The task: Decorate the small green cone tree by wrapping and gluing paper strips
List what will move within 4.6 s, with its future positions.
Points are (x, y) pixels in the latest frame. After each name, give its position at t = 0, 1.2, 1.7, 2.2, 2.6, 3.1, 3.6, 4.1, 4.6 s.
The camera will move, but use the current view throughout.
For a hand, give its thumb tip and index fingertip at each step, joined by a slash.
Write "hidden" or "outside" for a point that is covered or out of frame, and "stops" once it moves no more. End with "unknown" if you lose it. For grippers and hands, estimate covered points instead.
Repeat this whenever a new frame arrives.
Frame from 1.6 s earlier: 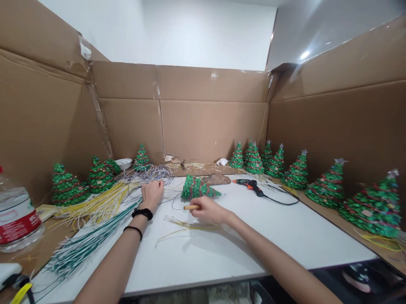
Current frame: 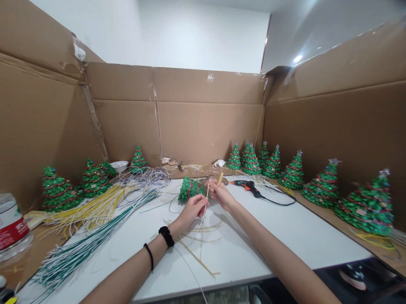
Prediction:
wooden-handled awl: (219, 180) (233, 177) (235, 177) (242, 176) (245, 176) (244, 176) (225, 179) (218, 180) hidden
pale yellow paper strip: (207, 196) (211, 189) (214, 189) (218, 192) (220, 192) (220, 193) (211, 181) (214, 177) (213, 177)
left hand: (209, 198)/(207, 206) (208, 199)/(208, 203) (208, 200)/(209, 204) (210, 203)/(208, 208) (212, 206)/(208, 210) (212, 207)/(208, 210) (208, 198)/(204, 205) (205, 194)/(204, 199) (205, 193)/(202, 199)
right hand: (208, 180)/(211, 187) (218, 174)/(218, 170) (221, 175)/(219, 171) (230, 172)/(227, 170) (233, 172)/(231, 168) (232, 170)/(231, 165) (212, 175)/(204, 174) (209, 177)/(203, 185) (201, 186)/(208, 195)

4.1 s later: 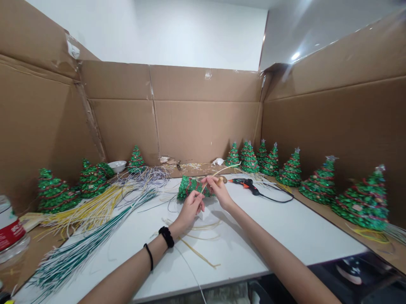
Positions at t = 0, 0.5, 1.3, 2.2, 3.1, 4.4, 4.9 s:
wooden-handled awl: (216, 179) hidden hidden hidden (204, 194) (224, 176) (218, 181)
pale yellow paper strip: (213, 176) (212, 175) (212, 175) (210, 176) (198, 189) (200, 177) (196, 190)
left hand: (204, 193)/(203, 198) (203, 192)/(200, 198) (200, 192)/(200, 198) (198, 190)/(199, 202) (197, 189)/(198, 197) (182, 182)/(179, 192) (182, 182)/(183, 185)
right hand: (207, 176)/(202, 184) (199, 185)/(207, 193) (199, 185)/(204, 193) (199, 185)/(204, 194) (201, 188)/(198, 192) (222, 176)/(219, 175) (214, 179)/(212, 181)

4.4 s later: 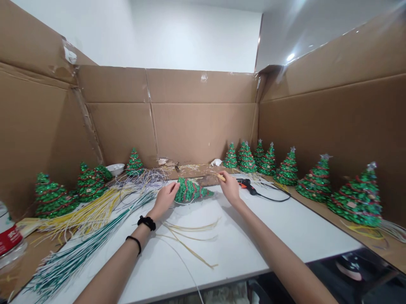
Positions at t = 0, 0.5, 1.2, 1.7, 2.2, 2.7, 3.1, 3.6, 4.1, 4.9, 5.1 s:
wooden-handled awl: (221, 177) (216, 182) (208, 186) (206, 186) (202, 185) (200, 187) (201, 184) (201, 185) (201, 184) (200, 186) (206, 183)
pale yellow paper strip: (198, 178) (194, 192) hidden hidden hidden hidden hidden hidden hidden hidden (200, 189)
left hand: (179, 184)/(177, 193) (180, 184)/(181, 187) (192, 206)/(192, 187) (177, 203)/(191, 195) (174, 202)/(174, 208) (186, 198)/(189, 200) (195, 190)/(198, 190) (195, 191)/(198, 192) (196, 192)/(195, 195) (196, 191)/(196, 192) (195, 192)/(195, 196)
right hand: (220, 177)/(217, 176) (212, 180)/(210, 182) (203, 184)/(202, 187) (203, 185)/(202, 187) (202, 187)/(201, 187) (199, 183)/(198, 185) (199, 184)/(200, 186) (200, 185)/(201, 187) (200, 185)/(202, 187) (201, 188)/(198, 190) (204, 183)/(204, 188)

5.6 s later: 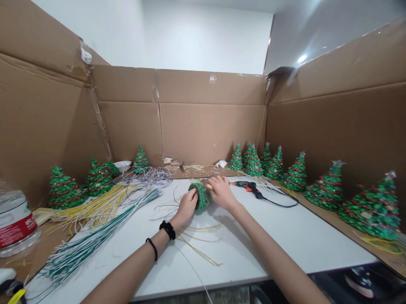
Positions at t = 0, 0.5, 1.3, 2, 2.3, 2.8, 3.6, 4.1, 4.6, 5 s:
right hand: (209, 187)/(207, 189) (218, 185)/(213, 186) (214, 187)/(209, 187) (217, 187)/(209, 186) (210, 187)/(205, 189) (211, 188)/(207, 187) (212, 191)/(206, 194) stops

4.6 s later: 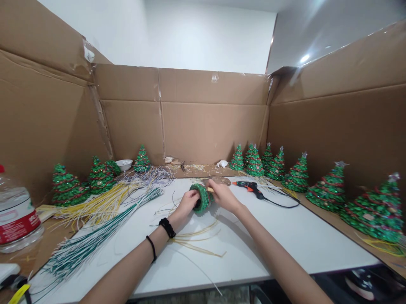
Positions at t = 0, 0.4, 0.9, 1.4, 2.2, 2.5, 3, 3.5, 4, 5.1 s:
wooden-handled awl: (210, 189) (210, 190) (242, 175) hidden hidden hidden hidden hidden hidden hidden
black and orange glue gun: (251, 187) (251, 187) (251, 187) (249, 184) (226, 173) (222, 175) stops
right hand: (213, 192)/(206, 190) (213, 193)/(207, 190) (243, 177)/(242, 179) (245, 186)/(255, 184) (228, 176)/(230, 175) (222, 179)/(224, 177) (220, 182)/(222, 177) (220, 181)/(222, 177) (221, 181)/(221, 175) (222, 179)/(221, 172)

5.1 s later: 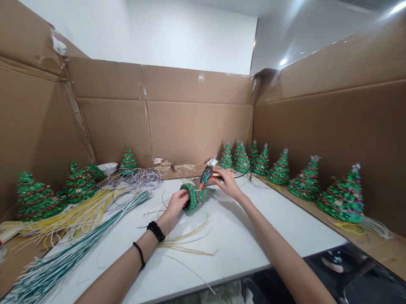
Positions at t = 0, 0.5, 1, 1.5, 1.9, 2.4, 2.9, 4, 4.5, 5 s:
black and orange glue gun: (207, 175) (211, 172) (237, 178) (242, 183) stops
right hand: (212, 178)/(211, 172) (215, 175)/(215, 169) (236, 180)/(240, 180) (222, 179)/(224, 176) (199, 182)/(198, 183) (196, 186)/(198, 188) stops

